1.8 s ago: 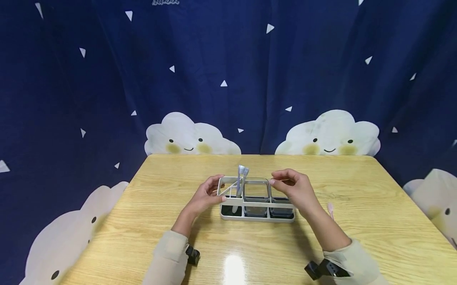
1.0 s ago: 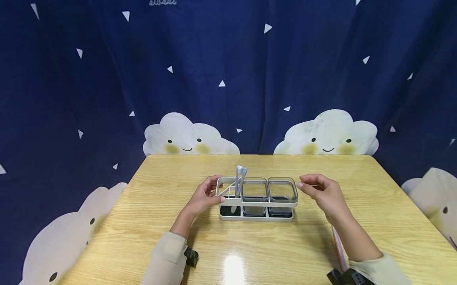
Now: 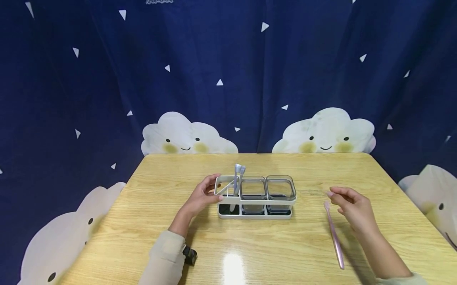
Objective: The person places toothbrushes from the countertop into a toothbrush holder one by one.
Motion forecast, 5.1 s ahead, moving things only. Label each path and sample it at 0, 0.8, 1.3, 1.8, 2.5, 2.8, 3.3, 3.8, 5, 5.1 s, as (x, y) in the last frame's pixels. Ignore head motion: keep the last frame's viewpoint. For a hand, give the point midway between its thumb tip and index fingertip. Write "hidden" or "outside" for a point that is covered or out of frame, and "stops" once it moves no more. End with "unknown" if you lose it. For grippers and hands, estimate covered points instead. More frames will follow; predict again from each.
pink toothbrush: (334, 234) (334, 234) (334, 234) (334, 234) (323, 227) (322, 228) (325, 231) (327, 234) (323, 223) (321, 219)
right hand: (330, 190) (336, 201) (337, 207) (333, 211) (329, 215) (328, 215) (326, 218) (325, 221) (326, 206) (327, 203)

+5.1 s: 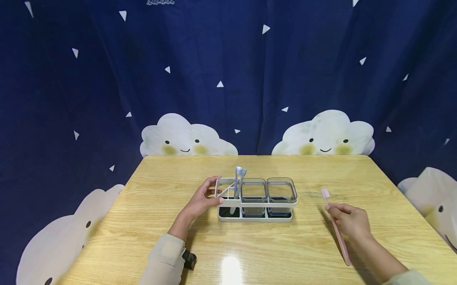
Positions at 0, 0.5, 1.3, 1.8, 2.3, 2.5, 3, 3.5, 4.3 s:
pink toothbrush: (336, 226) (335, 214) (326, 198) (319, 189) (305, 179) (296, 179) (278, 175) (262, 173) (244, 182)
right hand: (328, 205) (332, 194) (331, 182) (328, 174) (314, 168) (306, 168) (288, 165) (273, 164) (250, 176)

